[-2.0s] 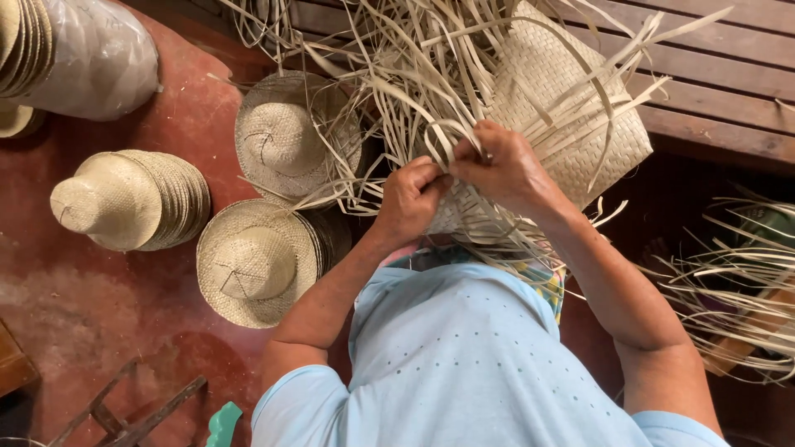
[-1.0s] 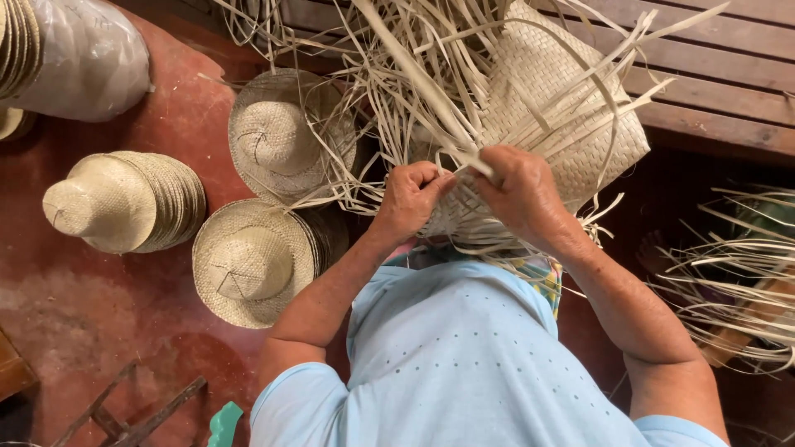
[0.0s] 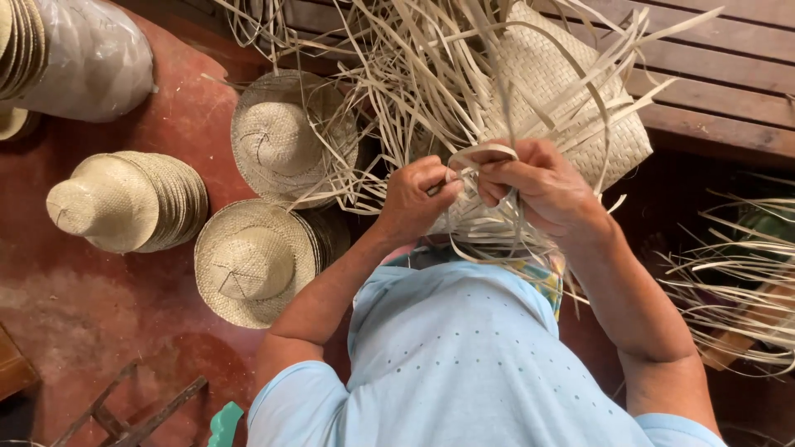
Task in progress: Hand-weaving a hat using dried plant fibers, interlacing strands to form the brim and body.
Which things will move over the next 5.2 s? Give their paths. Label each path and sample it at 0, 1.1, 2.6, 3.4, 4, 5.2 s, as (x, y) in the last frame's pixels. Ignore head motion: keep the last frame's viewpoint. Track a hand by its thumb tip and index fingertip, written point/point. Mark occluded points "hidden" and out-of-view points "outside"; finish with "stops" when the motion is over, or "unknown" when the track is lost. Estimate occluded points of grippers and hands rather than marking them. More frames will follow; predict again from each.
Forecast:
left hand: (465, 184)/(450, 192) (461, 175)/(446, 197) (469, 162)/(469, 175) (480, 171)/(469, 173) (478, 169)/(463, 180) (482, 157)/(450, 178)
right hand: (481, 175)/(470, 165) (462, 156)/(475, 152) (487, 193)/(494, 175) (493, 193)/(496, 202) (485, 158)/(475, 147) (511, 182)/(521, 177)

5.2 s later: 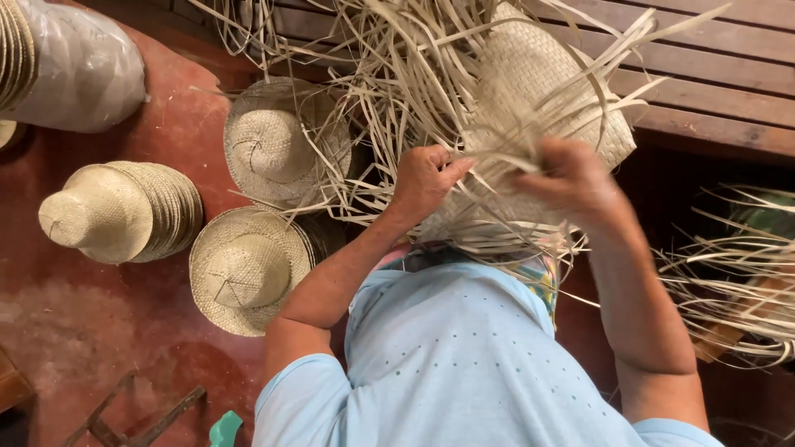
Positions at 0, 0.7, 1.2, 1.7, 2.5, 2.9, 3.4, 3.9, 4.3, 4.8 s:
left hand: (473, 158)/(442, 179) (471, 161)/(463, 154) (388, 107)/(398, 133) (473, 156)/(460, 156) (436, 136)/(421, 148) (455, 156)/(454, 133) (281, 121)/(134, 214) (467, 148)/(452, 150) (460, 152)/(444, 155) (423, 177)/(416, 179)
right hand: (501, 181)/(512, 176) (478, 209)/(491, 212) (479, 211)/(490, 216) (479, 180)/(469, 165) (466, 152)/(474, 145) (461, 155)/(465, 147) (452, 156)/(452, 158) (439, 210)/(456, 209) (448, 209)/(457, 206) (451, 208)/(454, 202)

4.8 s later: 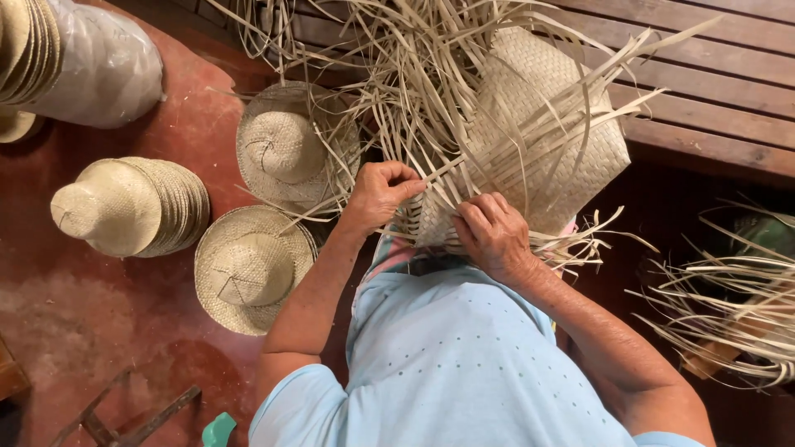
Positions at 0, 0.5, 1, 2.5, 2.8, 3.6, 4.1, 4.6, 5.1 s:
left hand: (428, 185)/(421, 187) (432, 197)/(434, 196) (428, 201)/(435, 195) (432, 187)/(428, 201) (436, 186)/(429, 199) (439, 184)/(435, 199) (438, 180)/(439, 191) (443, 191)/(437, 199) (435, 178)/(423, 202)
right hand: (454, 215)/(457, 210) (451, 200)/(457, 186) (440, 217)/(434, 196) (566, 119)/(543, 134) (424, 181)/(421, 171) (451, 211)/(455, 201) (460, 216)/(460, 211) (450, 170)/(450, 166) (447, 211)/(445, 199)

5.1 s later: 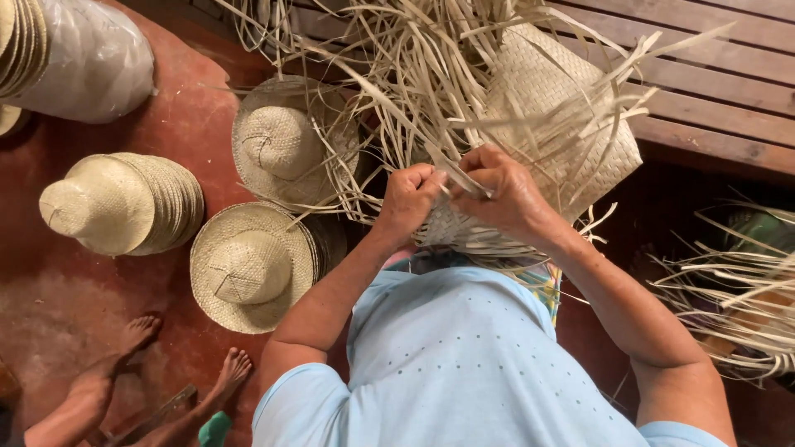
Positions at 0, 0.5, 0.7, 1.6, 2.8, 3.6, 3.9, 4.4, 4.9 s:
left hand: (442, 176)/(431, 201) (459, 180)/(429, 204) (458, 177)/(433, 205) (461, 186)/(444, 201) (461, 187)/(443, 205) (466, 175)/(437, 205) (474, 176)/(462, 182) (478, 170)/(472, 184) (475, 174)/(465, 182)
right hand: (455, 210)/(452, 198) (468, 195)/(495, 197) (467, 195)/(493, 199) (482, 203)/(482, 199) (460, 175)/(477, 176) (463, 211)/(478, 201) (484, 191)/(507, 178) (475, 205)/(500, 198) (489, 177)/(493, 194)

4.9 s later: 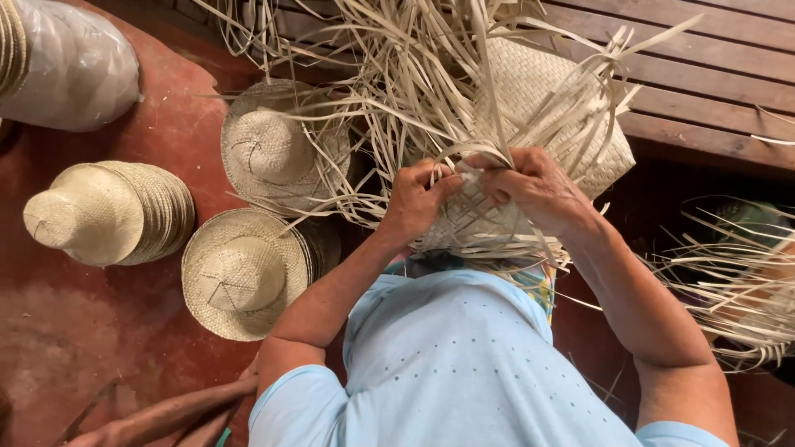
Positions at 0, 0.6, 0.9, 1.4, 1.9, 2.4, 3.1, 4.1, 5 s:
partly woven straw hat with loose strands: (511, 150) (507, 145) (507, 144) (509, 146) (508, 145) (505, 144) (510, 142) (506, 168) (563, 102)
left hand: (464, 177)/(455, 184) (470, 178)/(461, 200) (471, 176)/(442, 202) (466, 169)/(439, 192) (456, 148)/(450, 157) (434, 169)/(432, 180) (444, 147)/(433, 149) (483, 218)/(440, 239) (484, 192)/(468, 191)
right hand: (478, 179)/(483, 196) (468, 170)/(485, 181) (470, 176)/(485, 181) (577, 186)/(722, 111) (490, 234)/(498, 229) (485, 231)/(490, 234) (485, 226)/(493, 234) (479, 120)/(517, 130) outside

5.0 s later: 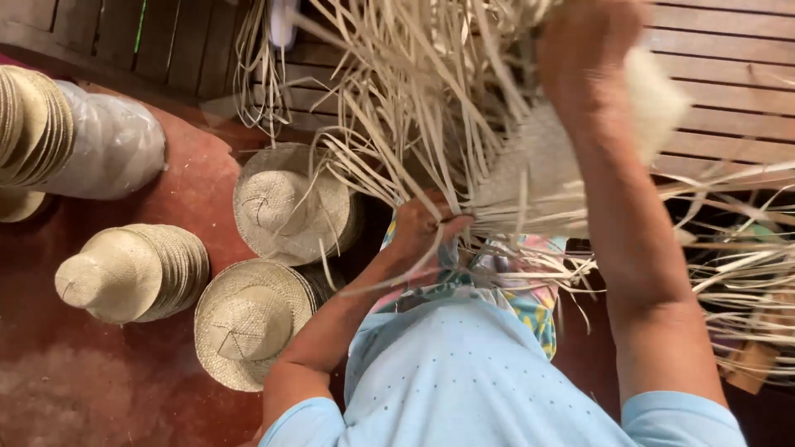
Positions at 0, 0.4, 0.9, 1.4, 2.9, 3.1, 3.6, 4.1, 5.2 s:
partly woven straw hat with loose strands: (534, 137) (510, 156) (500, 152) (502, 153) (503, 151) (504, 151) (501, 144) (499, 145) (502, 153)
left hand: (473, 221)/(460, 221) (478, 211)/(454, 222) (454, 188)/(449, 197) (327, 94)/(331, 116) (460, 192)/(451, 192) (457, 190)/(448, 192) (433, 192)/(431, 188) (466, 196)/(437, 195) (424, 212)/(425, 213)
right hand: (530, 21)/outside (525, 102)/(562, 42) (448, 241)/(463, 252) (455, 236)/(471, 251) (470, 188)/(460, 187) (470, 186)/(465, 181) (461, 198)/(458, 188) (459, 198)/(456, 192) (442, 229)/(462, 229)

